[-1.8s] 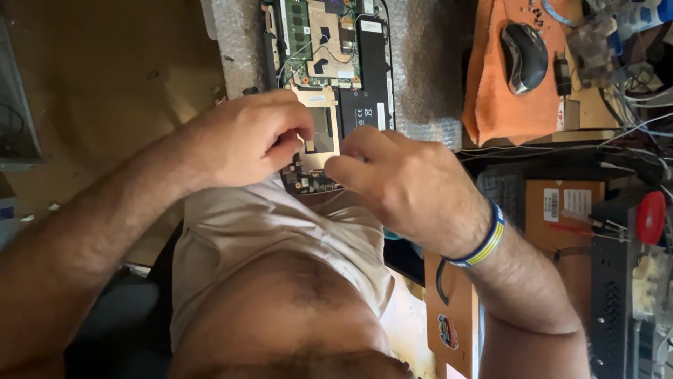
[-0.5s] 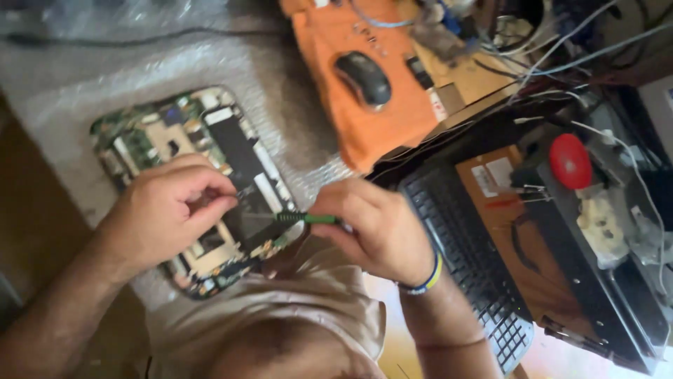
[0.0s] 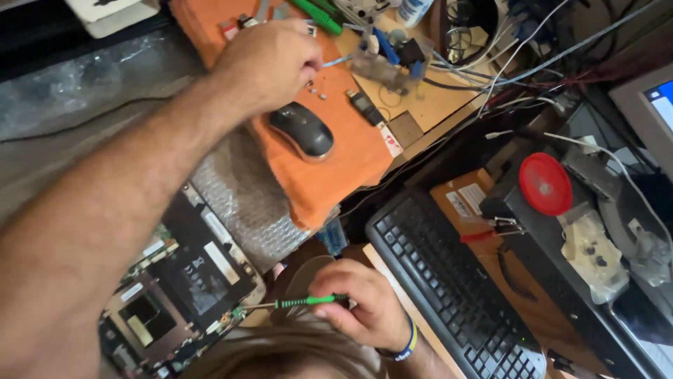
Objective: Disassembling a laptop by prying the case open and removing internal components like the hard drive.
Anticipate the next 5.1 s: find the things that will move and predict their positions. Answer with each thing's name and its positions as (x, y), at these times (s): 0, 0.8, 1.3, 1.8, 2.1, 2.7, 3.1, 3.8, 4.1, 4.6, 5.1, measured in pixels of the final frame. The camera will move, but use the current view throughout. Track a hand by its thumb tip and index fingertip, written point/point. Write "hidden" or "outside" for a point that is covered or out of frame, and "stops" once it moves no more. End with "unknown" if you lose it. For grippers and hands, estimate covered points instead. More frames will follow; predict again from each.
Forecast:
green and black screwdriver: (303, 302) (326, 284) (255, 255) (150, 262) (145, 266) (108, 273) (98, 271) hidden hidden hidden (92, 282)
left hand: (311, 74)/(311, 74) (317, 63)/(318, 57) (92, 297)/(74, 284) (60, 375)/(55, 354) (42, 373)/(39, 353) (126, 294)/(141, 270) (158, 264)/(137, 259) (145, 276)/(131, 262) (137, 281)/(129, 267) (137, 289)/(121, 264) (77, 277)/(78, 266)
right hand: (318, 310)/(315, 293) (341, 289)/(342, 275) (254, 269)/(268, 249) (154, 264)/(168, 246) (149, 267)/(157, 250) (105, 286)/(112, 256) (93, 298)/(117, 250) (100, 291)/(81, 265) (94, 288)/(70, 271) (95, 283)/(83, 277) (107, 280)/(94, 269)

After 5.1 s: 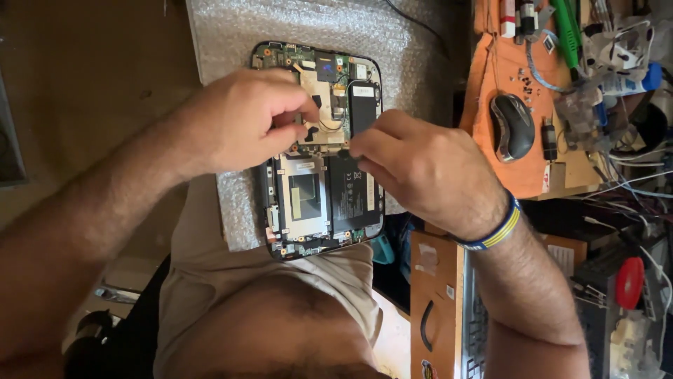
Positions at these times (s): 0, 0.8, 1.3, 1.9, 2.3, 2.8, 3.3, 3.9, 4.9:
green and black screwdriver: (346, 154) (446, 189) (497, 263) (485, 263) (485, 255) (400, 178) (318, 147) (311, 149) (300, 150)
left hand: (300, 133)/(308, 125) (363, 169)/(362, 167) (530, 82)/(513, 84) (506, 64)/(508, 71) (566, 77)/(560, 71) (282, 143)/(313, 124) (264, 150)/(296, 134) (261, 150)/(291, 135) (306, 165)/(295, 153)
right hand: (357, 160)/(361, 145) (456, 203)/(457, 190) (510, 278)/(505, 266) (499, 277)/(494, 267) (493, 270)/(499, 264) (430, 182)/(431, 178) (327, 141)/(342, 140) (320, 143)/(336, 140) (283, 168)/(325, 147)

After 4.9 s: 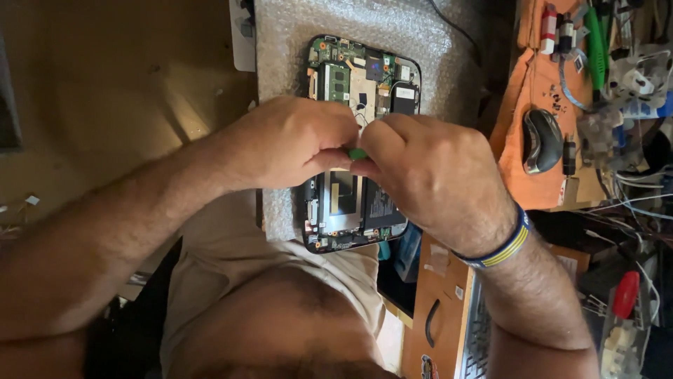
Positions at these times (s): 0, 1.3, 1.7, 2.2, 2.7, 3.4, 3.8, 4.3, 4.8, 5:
green and black screwdriver: (356, 154) (355, 155) (345, 154) (365, 158) (388, 162) (472, 188) (438, 179) (423, 172) (426, 175) (435, 177)
left hand: (352, 166)/(344, 155) (349, 170)/(352, 141) (295, 112)/(324, 120) (292, 134)/(313, 140) (322, 155)/(329, 141) (423, 138)/(431, 131) (564, 102)/(563, 100) (547, 104)/(539, 101) (549, 140)/(552, 127) (436, 181)/(448, 162)
right hand: (337, 169)/(383, 153) (327, 178)/(372, 145) (335, 170)/(389, 151) (380, 161)/(362, 156) (407, 169)/(404, 163) (475, 204)/(484, 200) (436, 191)/(445, 193) (425, 187)/(433, 187) (426, 188)/(436, 179) (434, 195)/(447, 186)

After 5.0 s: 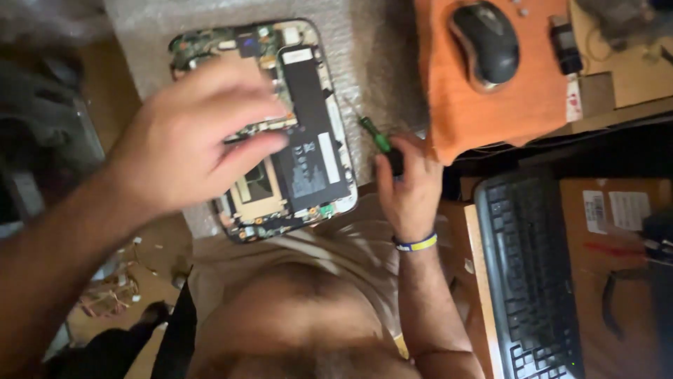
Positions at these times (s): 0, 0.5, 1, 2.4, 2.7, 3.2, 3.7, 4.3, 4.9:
green and black screwdriver: (375, 135) (393, 129) stops
laptop hard drive in metal caddy: (257, 187) (257, 187) (248, 177) (240, 167) (241, 168) (234, 138) (235, 112) (243, 103) (250, 175)
left hand: (286, 139)/(282, 114) (214, 223)/(203, 201) (244, 257)/(207, 190) (220, 215)/(217, 200) (220, 210)/(211, 196) (200, 157)/(190, 123) (202, 117)/(195, 100) (208, 106)/(201, 98) (215, 193)/(208, 180)
right hand: (382, 156)/(394, 141) (283, 219)/(287, 197) (252, 221)/(254, 176) (247, 235)/(247, 199) (256, 197)/(254, 189) (240, 145)/(241, 128) (229, 103)/(242, 89) (240, 96)/(253, 83) (281, 164)/(281, 143)

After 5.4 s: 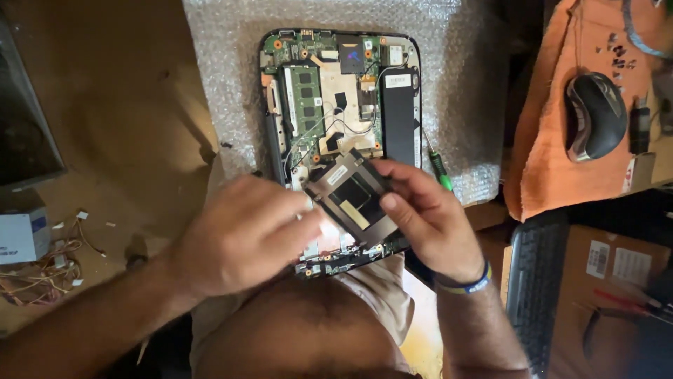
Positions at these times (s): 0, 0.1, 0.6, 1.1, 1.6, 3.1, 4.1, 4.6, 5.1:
laptop hard drive in metal caddy: (354, 197) (359, 194) (357, 186) (355, 185) (352, 185) (350, 185) (375, 150) (370, 149) (368, 154)
left hand: (320, 226)/(314, 214) (304, 191)/(300, 184) (322, 156)/(319, 146) (324, 172)/(314, 196) (323, 170)/(299, 188) (317, 172)/(302, 193) (319, 160)/(303, 148) (330, 160)/(303, 155) (326, 160)/(296, 162)
right hand: (385, 201)/(376, 165) (387, 190)/(376, 156) (388, 173)/(371, 149) (377, 179)/(370, 149) (365, 181)/(361, 153) (359, 195)/(359, 146) (395, 107)/(384, 145) (379, 148)/(384, 118) (377, 144)/(395, 134)

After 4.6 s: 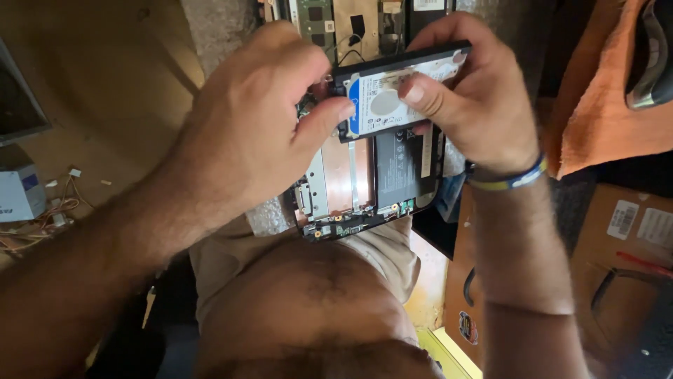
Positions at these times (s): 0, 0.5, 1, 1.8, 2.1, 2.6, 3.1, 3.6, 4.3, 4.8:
left hand: (348, 108)/(316, 101) (343, 108)/(307, 109) (348, 154)/(321, 69) (339, 114)/(305, 96) (320, 117)/(318, 92) (341, 128)/(314, 91) (336, 121)/(318, 85) (329, 123)/(320, 87) (328, 125)/(318, 91) (310, 120)/(318, 87)
right hand: (410, 91)/(414, 54) (406, 87)/(426, 75) (402, 86)/(420, 72) (403, 85)/(424, 78) (404, 87)/(425, 79) (404, 84)/(425, 77) (403, 77)/(425, 73) stops

